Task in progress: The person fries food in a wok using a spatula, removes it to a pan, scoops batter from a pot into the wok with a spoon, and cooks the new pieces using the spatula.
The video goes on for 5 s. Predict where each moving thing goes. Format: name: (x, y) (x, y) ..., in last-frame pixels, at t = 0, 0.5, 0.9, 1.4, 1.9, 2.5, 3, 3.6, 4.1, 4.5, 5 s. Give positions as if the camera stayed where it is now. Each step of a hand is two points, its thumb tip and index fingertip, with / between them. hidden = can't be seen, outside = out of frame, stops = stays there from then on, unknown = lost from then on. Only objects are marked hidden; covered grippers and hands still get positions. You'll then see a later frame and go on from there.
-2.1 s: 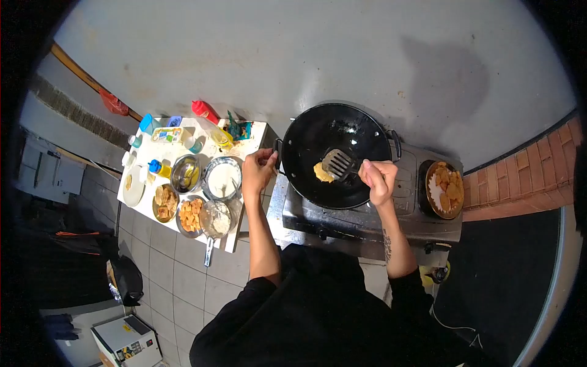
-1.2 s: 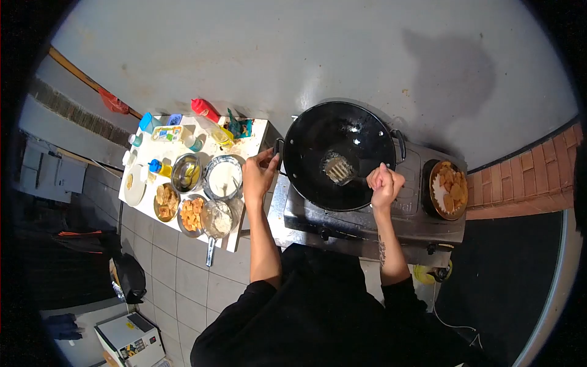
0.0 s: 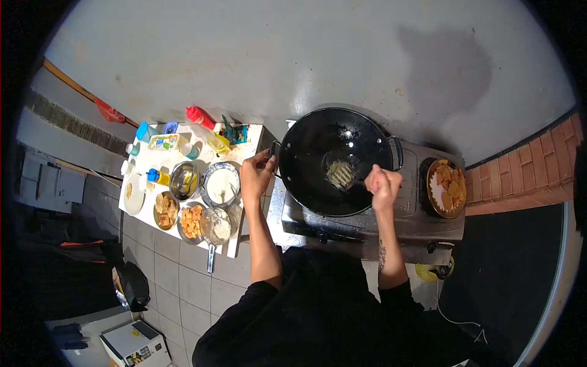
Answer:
slotted spatula: (354, 180) (348, 177) (349, 180) (347, 177) (355, 167) (356, 168) (343, 168) (340, 175) (346, 181) (348, 181) (352, 180)
round golden fritter: (339, 173) (331, 167) (334, 171) (331, 168) (331, 169) (324, 170) (311, 169) (321, 168) (327, 170) (330, 170) (333, 173)
left hand: (273, 159)/(267, 150) (274, 160)/(268, 151) (273, 161)/(267, 152) (273, 163)/(267, 154) (265, 155)/(257, 151) (264, 159)/(257, 159) (262, 157)/(255, 159) (265, 159)/(260, 161) stops
right hand: (375, 166)/(376, 189) (370, 167)/(370, 189) (367, 170)/(370, 191) (367, 165)/(369, 185) (382, 154)/(383, 178) (362, 163)/(371, 180) (357, 163)/(363, 182) (367, 163)/(367, 186) (372, 166)/(373, 189) (376, 165)/(377, 188) (380, 167)/(382, 189)

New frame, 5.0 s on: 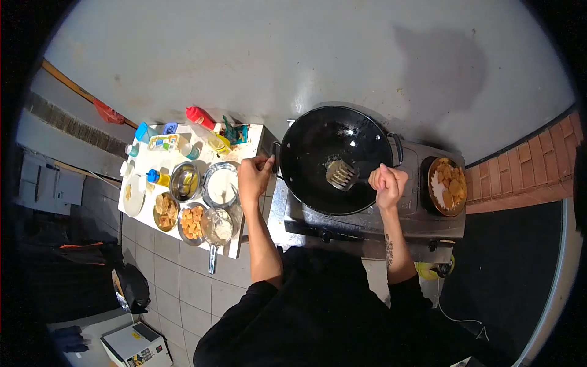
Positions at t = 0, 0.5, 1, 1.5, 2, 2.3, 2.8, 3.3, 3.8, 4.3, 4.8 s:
slotted spatula: (356, 179) (353, 176) (352, 173) (354, 176) (352, 170) (358, 176) (359, 174) (356, 180) (353, 171) (354, 174) (381, 164)
right hand: (384, 166)/(385, 188) (373, 163)/(376, 185) (381, 157)/(380, 179) (375, 156)/(379, 178) (371, 155)/(373, 176) (386, 156)/(387, 179) (387, 160)/(386, 182) (381, 162)/(382, 184) (378, 158)/(377, 180) (372, 160)/(375, 182) (384, 153)/(392, 172)

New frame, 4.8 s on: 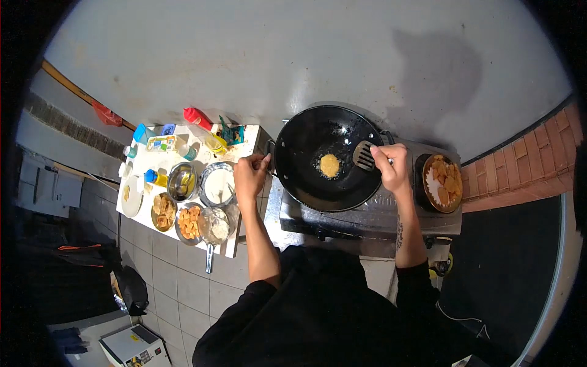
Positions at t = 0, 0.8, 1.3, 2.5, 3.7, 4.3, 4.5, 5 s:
slotted spatula: (373, 158) (342, 161) (348, 174) (351, 172) (347, 167) (358, 160) (354, 164) (341, 165)
round golden fritter: (329, 165) (309, 166) (324, 165) (328, 166) (327, 164) (325, 167) (321, 168) (307, 166)
right hand: (375, 147)/(384, 166) (354, 144)/(361, 167) (375, 151)/(376, 174) (374, 154)/(377, 177) (369, 145)/(374, 167) (365, 151)/(376, 169) (365, 150)/(373, 170) (360, 153)/(366, 174)

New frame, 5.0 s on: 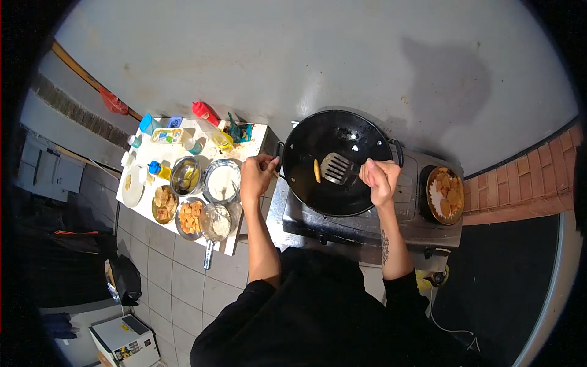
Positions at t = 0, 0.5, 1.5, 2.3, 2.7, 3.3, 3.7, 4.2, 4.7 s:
slotted spatula: (351, 172) (356, 175) (373, 165) (369, 166) (373, 170) (369, 171) (354, 175) (358, 180) (377, 176)
round golden fritter: (317, 171) (332, 166) (338, 166) (338, 166) (338, 166) (338, 166) (337, 168) (342, 172) (355, 168)
right hand: (370, 161)/(375, 183) (384, 156)/(382, 177) (385, 163)/(389, 181) (372, 161)/(377, 179) (389, 159)/(386, 180) (370, 159)/(376, 178) (381, 164)/(379, 186) (382, 168)/(382, 189) (399, 166)/(401, 188)

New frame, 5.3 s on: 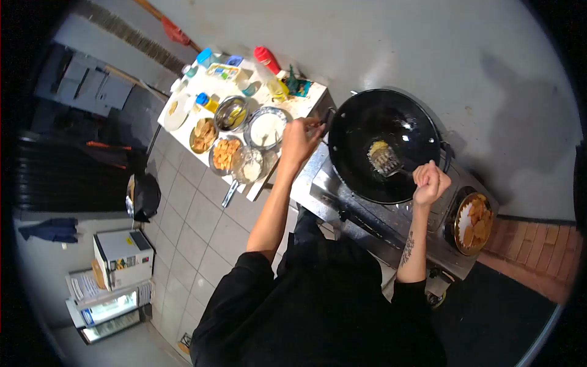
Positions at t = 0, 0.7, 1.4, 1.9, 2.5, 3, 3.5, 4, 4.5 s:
slotted spatula: (401, 170) (385, 163) (406, 174) (404, 176) (402, 180) (401, 169) (405, 176) (402, 179) (397, 173)
round golden fritter: (379, 152) (367, 140) (389, 161) (390, 159) (388, 164) (387, 153) (390, 162) (387, 162) (384, 153)
right hand: (434, 162)/(426, 184) (426, 166)/(415, 187) (434, 161)/(428, 183) (423, 163)/(418, 186) (429, 167)/(422, 189) (420, 159)/(414, 180) (431, 163)/(424, 184) (427, 167)/(421, 190) (421, 165)/(415, 187)

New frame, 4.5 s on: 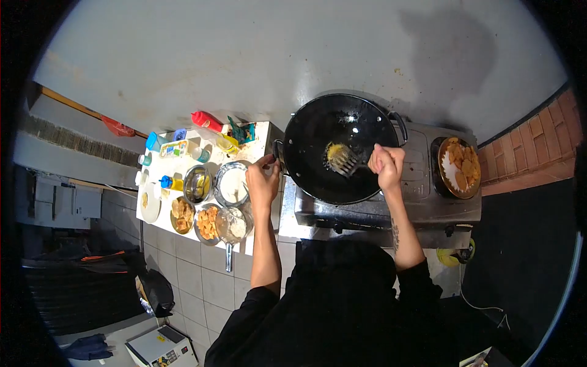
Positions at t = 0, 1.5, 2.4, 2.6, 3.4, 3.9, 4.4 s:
slotted spatula: (360, 165) (360, 165) (367, 165) (358, 170) (387, 161) (387, 165) (392, 172)
right hand: (377, 146)/(383, 168) (380, 146)/(387, 167) (386, 139)/(391, 162) (374, 146)/(382, 168) (395, 153)/(410, 166) (392, 153)/(407, 169) (392, 158)/(409, 177)

